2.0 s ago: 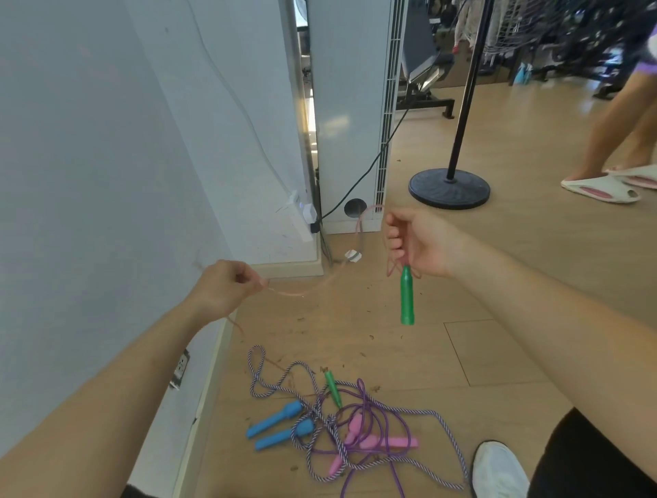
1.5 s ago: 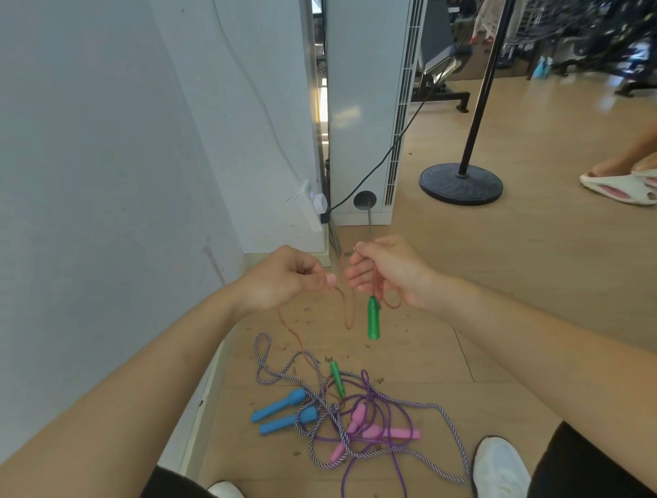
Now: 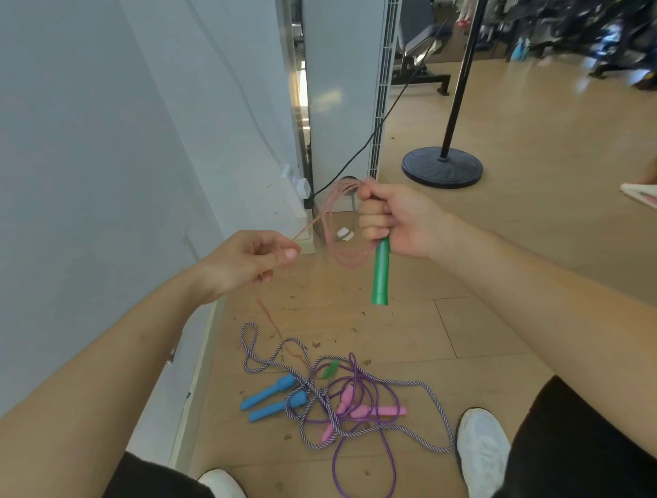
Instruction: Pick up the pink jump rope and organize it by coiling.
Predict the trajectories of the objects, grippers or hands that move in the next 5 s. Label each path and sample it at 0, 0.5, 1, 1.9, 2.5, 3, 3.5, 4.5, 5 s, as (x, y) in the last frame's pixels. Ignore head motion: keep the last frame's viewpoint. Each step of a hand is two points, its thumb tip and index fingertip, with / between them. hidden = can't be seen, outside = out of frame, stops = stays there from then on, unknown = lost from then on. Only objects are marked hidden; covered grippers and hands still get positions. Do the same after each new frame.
pink jump rope with green handles: (351, 226) (404, 199) (361, 246) (340, 269) (343, 269) (390, 211) (392, 215) (331, 284) (321, 297)
left hand: (297, 250)/(302, 250) (261, 255)/(260, 262) (301, 270)/(290, 281) (305, 255)/(303, 281) (314, 229)/(316, 263) (284, 258)/(282, 259) (267, 250)/(263, 263) (309, 262)/(294, 271) (312, 247)/(304, 268)
right hand: (363, 181)/(369, 195) (427, 175)/(429, 175) (355, 207)/(349, 221) (330, 230)/(326, 243) (320, 240)/(323, 253) (416, 182)/(418, 182) (408, 192)/(409, 189) (314, 256)/(310, 262) (317, 272)/(324, 278)

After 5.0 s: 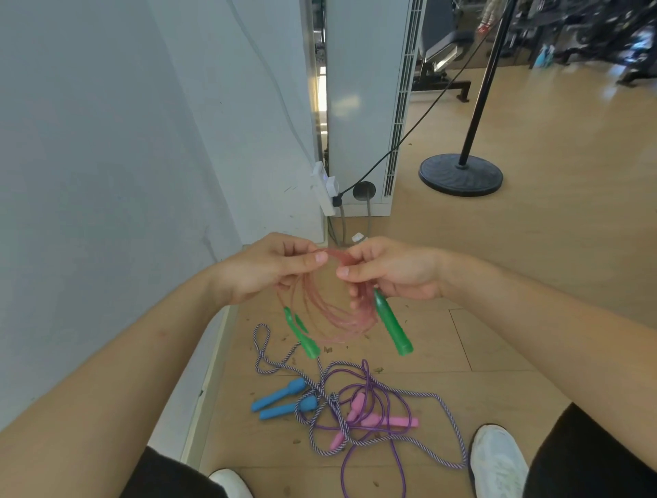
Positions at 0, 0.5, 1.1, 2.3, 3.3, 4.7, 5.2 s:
pink jump rope with green handles: (339, 303) (342, 292) (343, 302) (331, 263) (339, 294) (345, 322) (346, 271)
left hand: (332, 253)/(323, 274) (330, 252)/(329, 263) (327, 254)/(329, 261) (296, 237)/(296, 253) (310, 283)/(280, 296) (324, 280)/(299, 290) (333, 264)/(348, 269)
right hand: (336, 278)/(343, 285) (328, 267)/(321, 286) (305, 324)/(309, 323) (336, 296)/(332, 290) (351, 316)/(363, 328) (353, 313)/(375, 341) (344, 276)/(324, 260)

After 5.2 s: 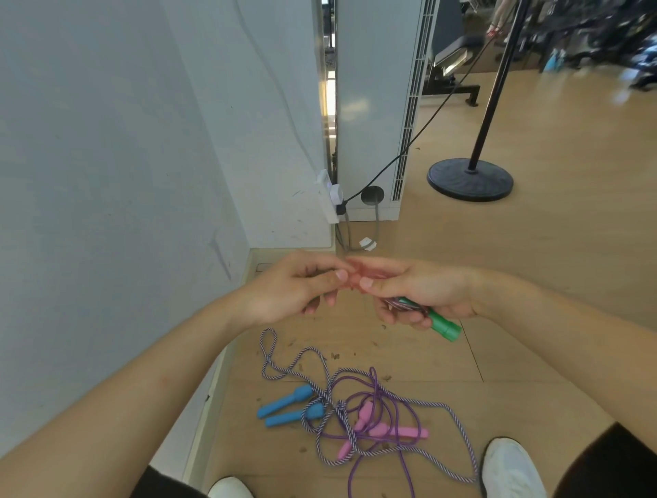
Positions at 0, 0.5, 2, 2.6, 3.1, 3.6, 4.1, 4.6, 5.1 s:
pink jump rope with green handles: (359, 279) (364, 254) (368, 264) (384, 251) (388, 241) (378, 235) (366, 246) (363, 249) (359, 257)
left hand: (347, 272)/(361, 277) (332, 261)/(341, 249) (352, 231)/(348, 257) (377, 303)/(345, 231) (387, 326)/(377, 292) (336, 228)/(346, 231) (335, 226)/(356, 231) (328, 252)/(333, 223) (325, 269)/(325, 255)
right hand: (357, 284)/(336, 268) (365, 240)/(359, 261) (363, 256)/(363, 267) (380, 249)/(382, 250) (384, 239)/(386, 241) (384, 242)/(386, 242) (373, 248)/(371, 253) (370, 255)/(360, 254) (364, 282)/(355, 263)

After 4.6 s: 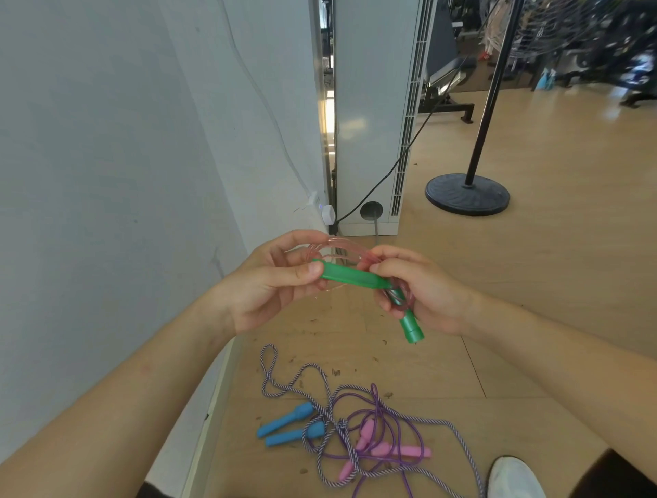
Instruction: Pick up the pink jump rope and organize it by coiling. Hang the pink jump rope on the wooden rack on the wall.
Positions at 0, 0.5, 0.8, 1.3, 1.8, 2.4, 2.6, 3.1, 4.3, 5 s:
pink jump rope with green handles: (361, 267) (358, 275) (356, 269) (360, 271) (362, 271) (386, 250) (380, 255) (348, 283) (335, 278) (167, 1)
left hand: (328, 271)/(333, 242) (325, 288)/(325, 273) (320, 255)/(315, 258) (325, 255)/(319, 258) (318, 273)/(331, 259) (338, 311)/(340, 282) (352, 292)/(350, 275) (318, 236)/(315, 255) (309, 240)/(315, 247) outside
right hand: (368, 272)/(359, 272) (363, 299)/(354, 280) (359, 299)/(349, 277) (373, 245)/(345, 267) (362, 263)/(356, 273) (388, 232)/(382, 239) (377, 240)/(374, 248) (343, 309)/(349, 288) (331, 273)/(320, 261) outside

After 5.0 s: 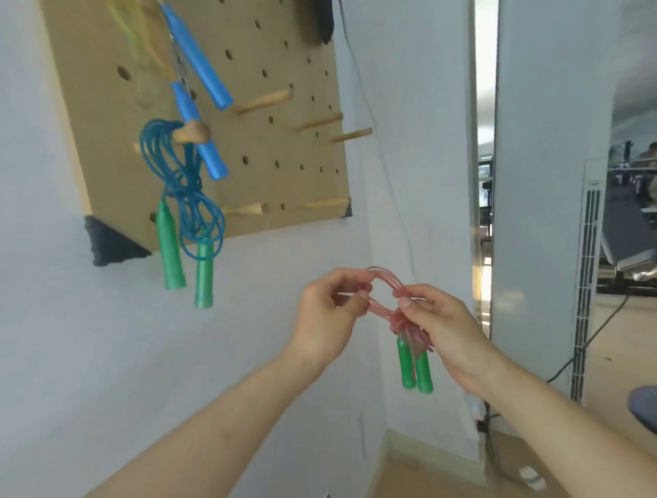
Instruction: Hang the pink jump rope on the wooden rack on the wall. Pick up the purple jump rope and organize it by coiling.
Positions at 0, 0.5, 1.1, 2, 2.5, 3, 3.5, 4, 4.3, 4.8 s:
pink jump rope with green handles: (402, 323) (352, 183) (303, 131) (289, 168) hidden hidden hidden hidden hidden hidden
left hand: (359, 299)/(372, 283) (307, 143)/(337, 117) (262, 96)/(289, 80) (402, 369)/(412, 371) outside outside outside outside outside outside
right hand: (402, 301)/(393, 297) (350, 159)/(343, 157) (303, 111)/(298, 108) (421, 377)/(420, 368) outside outside outside outside outside (526, 458)/(527, 463)

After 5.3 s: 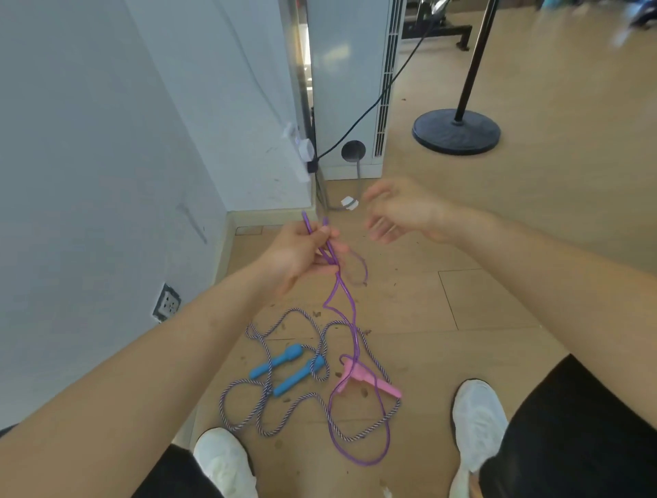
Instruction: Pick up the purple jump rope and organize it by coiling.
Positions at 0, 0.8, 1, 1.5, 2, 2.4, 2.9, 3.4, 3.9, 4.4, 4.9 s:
purple jump rope with pink handles: (347, 308) (325, 275) (344, 271) (349, 294) (354, 269) (342, 267) (335, 276) (346, 276) (321, 294) (331, 225) (358, 225)
left hand: (325, 229)/(336, 240) (318, 242)/(323, 232) (350, 276)/(358, 264) (315, 228)/(306, 203) (318, 262)/(319, 264) (211, 231)/(217, 244) (226, 233)/(214, 239) (320, 226)/(303, 244) (312, 206)/(296, 237) (308, 247)/(301, 254) (280, 262)/(279, 255)
right hand: (370, 212)/(364, 199) (335, 216)/(329, 227) (342, 198)/(334, 210) (351, 208)/(364, 232) (412, 100)/(382, 112) (405, 141)/(414, 157) (404, 163)/(389, 165) (358, 190)/(343, 191) (321, 228)/(310, 244) (379, 144)/(372, 151) (454, 150)/(450, 137)

